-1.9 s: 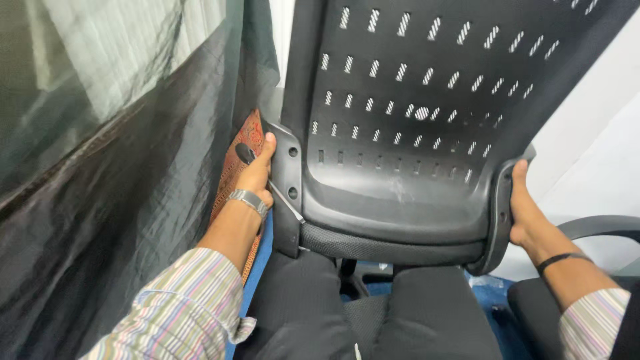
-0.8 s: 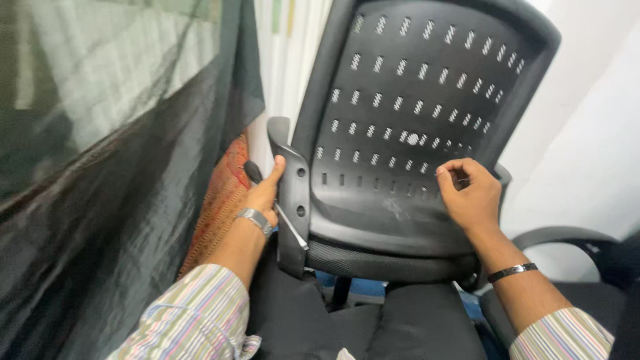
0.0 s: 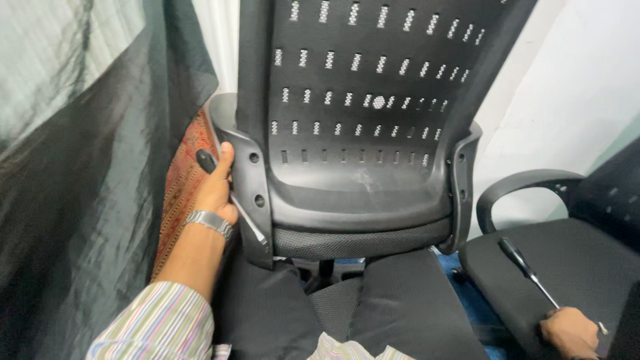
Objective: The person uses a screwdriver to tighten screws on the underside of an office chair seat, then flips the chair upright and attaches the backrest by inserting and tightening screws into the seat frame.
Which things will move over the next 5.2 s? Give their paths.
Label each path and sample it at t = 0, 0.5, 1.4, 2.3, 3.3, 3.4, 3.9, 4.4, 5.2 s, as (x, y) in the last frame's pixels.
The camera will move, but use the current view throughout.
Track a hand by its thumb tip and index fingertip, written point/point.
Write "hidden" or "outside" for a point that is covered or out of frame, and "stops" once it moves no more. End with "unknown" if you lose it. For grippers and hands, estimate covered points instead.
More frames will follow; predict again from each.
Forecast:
black office chair with perforated backrest: (358, 140) (367, 135) (369, 120) (370, 117) (371, 119) (369, 117) (370, 120) stops
large black-handled screwdriver: (226, 190) (231, 185) (213, 149) (229, 91) (227, 92) (226, 95) (228, 94) stops
small metal screw: hidden (475, 155) hidden hidden hidden (291, 147) (264, 140) hidden hidden
left hand: (227, 146)/(248, 152) (233, 143)/(249, 143) (210, 109)/(216, 134) (264, 95)/(234, 99) (263, 89)/(237, 101) (262, 90)/(237, 102) (265, 92)/(237, 105) (266, 91)/(236, 105) (266, 86)/(238, 97)
right hand: (542, 323)/(553, 325) (485, 165)/(476, 163) (374, 87)/(374, 99) (378, 83)/(377, 95) (305, 158)/(304, 153) (292, 152)/(291, 146) (262, 145)/(267, 137) (262, 139)/(272, 134) (265, 126)/(280, 128)

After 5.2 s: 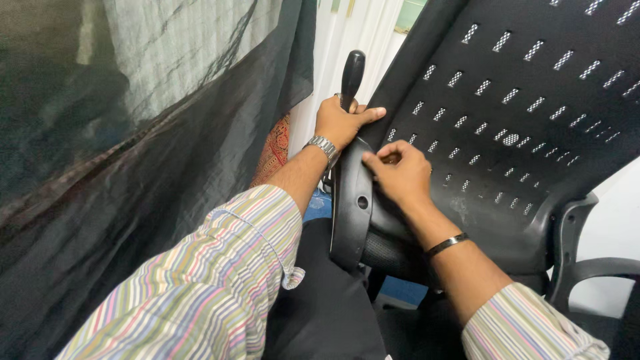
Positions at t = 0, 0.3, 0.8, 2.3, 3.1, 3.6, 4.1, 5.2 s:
large black-handled screwdriver: (345, 108) (346, 109) (481, 75) (446, 210) (438, 200) (434, 222) (424, 224) (427, 213)
left hand: (381, 113)/(352, 116) (373, 117)/(357, 119) (372, 124)/(368, 108) (382, 109)/(369, 96) (388, 102)/(373, 100) (395, 71)/(376, 99) (395, 69)/(372, 107) (384, 96)/(370, 100)
right hand: (370, 149)/(383, 154) (351, 94)/(370, 80) (516, 51)/(545, 33) (476, 249)/(465, 228) (452, 223)/(457, 203) (443, 246)/(448, 221) (422, 253)/(434, 217) (442, 247)/(438, 218)

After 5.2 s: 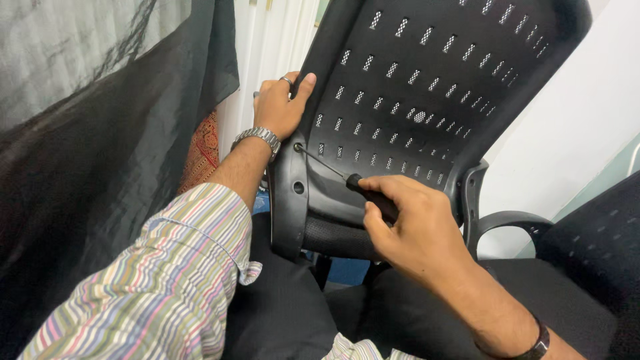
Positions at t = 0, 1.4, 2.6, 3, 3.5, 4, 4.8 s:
left hand: (309, 79)/(297, 85) (285, 133)/(291, 138) (288, 136)/(292, 140) (286, 136)/(290, 141) (285, 133)/(292, 139) (323, 76)/(305, 90) (326, 78)/(314, 90)
right hand: (370, 210)/(365, 185) (366, 207)/(359, 182) (371, 203)/(362, 190) (382, 223)/(367, 198) (381, 214)/(378, 185) (355, 219)/(353, 182) (362, 225)/(361, 187)

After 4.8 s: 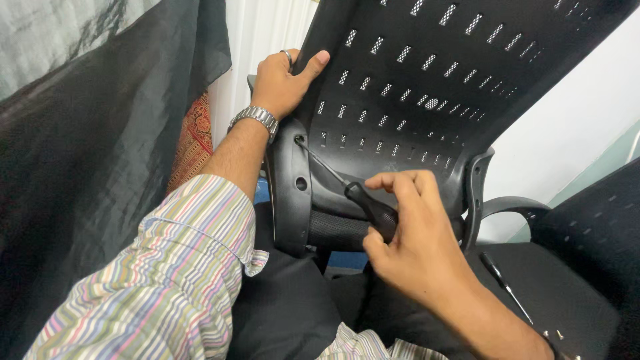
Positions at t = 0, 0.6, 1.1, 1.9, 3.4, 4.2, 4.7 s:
left hand: (327, 59)/(312, 73) (328, 59)/(311, 74) (328, 60)/(308, 79) (332, 62)/(309, 79) (330, 63)/(312, 75) (327, 60)/(307, 75) (320, 65)/(297, 76)
right hand: (370, 229)/(370, 186) (362, 217)/(361, 192) (357, 231)/(358, 191) (357, 227)/(354, 183) (364, 207)/(354, 191) (366, 215)/(361, 190) (381, 226)/(371, 191)

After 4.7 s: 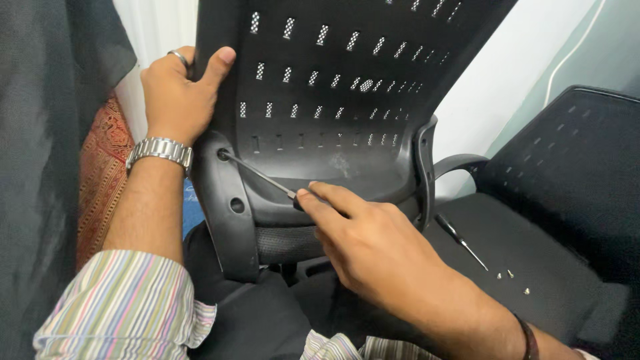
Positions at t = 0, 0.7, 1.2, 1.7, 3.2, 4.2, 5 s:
black office chair with perforated backrest: (335, 125) (327, 124) (324, 142) (324, 142) (340, 122) (346, 121) (353, 115)
large black-handled screwdriver: (301, 200) (327, 208) (465, 180) (505, 216) (186, 200) (187, 196) (189, 191)
small metal screw: (499, 275) (499, 275) (499, 275) hidden hidden (239, 188) hidden
left hand: (230, 55)/(209, 71) (220, 54)/(195, 56) (389, 137)/(388, 135) (514, 218)/(501, 231) (214, 172)/(198, 189) (219, 174)/(204, 191) (223, 173)/(215, 190)
right hand: (324, 234)/(307, 197) (339, 222)/(332, 200) (463, 202)/(465, 184) (516, 246)/(518, 235) (304, 172)/(300, 164) (238, 194)/(235, 184) (243, 191)/(244, 180)

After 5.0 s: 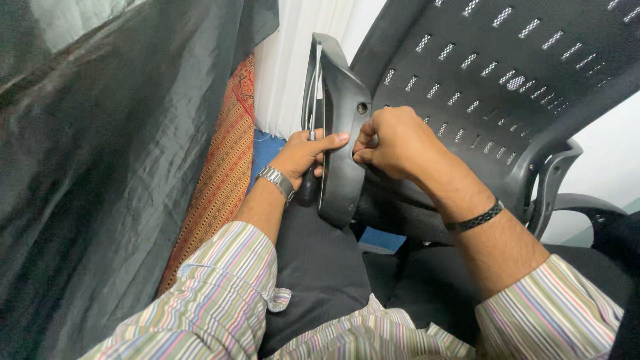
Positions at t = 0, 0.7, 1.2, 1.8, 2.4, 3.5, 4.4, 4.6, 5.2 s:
black office chair with perforated backrest: (478, 115) (483, 115) (480, 114) (463, 122) (450, 117) (420, 110) (429, 111) stops
large black-handled screwdriver: (311, 145) (314, 144) (308, 146) (408, 166) (481, 181) (433, 232) (432, 228) (431, 223) (420, 231)
small metal screw: hidden hidden (358, 155) (355, 160) (355, 160) (369, 164) (374, 165) (368, 161) (373, 161)
left hand: (345, 137)/(331, 150) (346, 137)/(333, 148) (333, 132)/(328, 146) (337, 111)/(324, 113) (352, 127)/(350, 129) (353, 132)/(345, 136) (396, 190)/(404, 192) (393, 184)/(398, 188) (394, 181)/(389, 188)
right hand: (359, 158)/(362, 148) (360, 156)/(363, 148) (363, 144)/(364, 141) (406, 188)/(399, 189) (467, 183)/(466, 196) (445, 255)/(446, 228) (454, 249)/(437, 231) (448, 249)/(439, 226) (434, 261)/(430, 233)

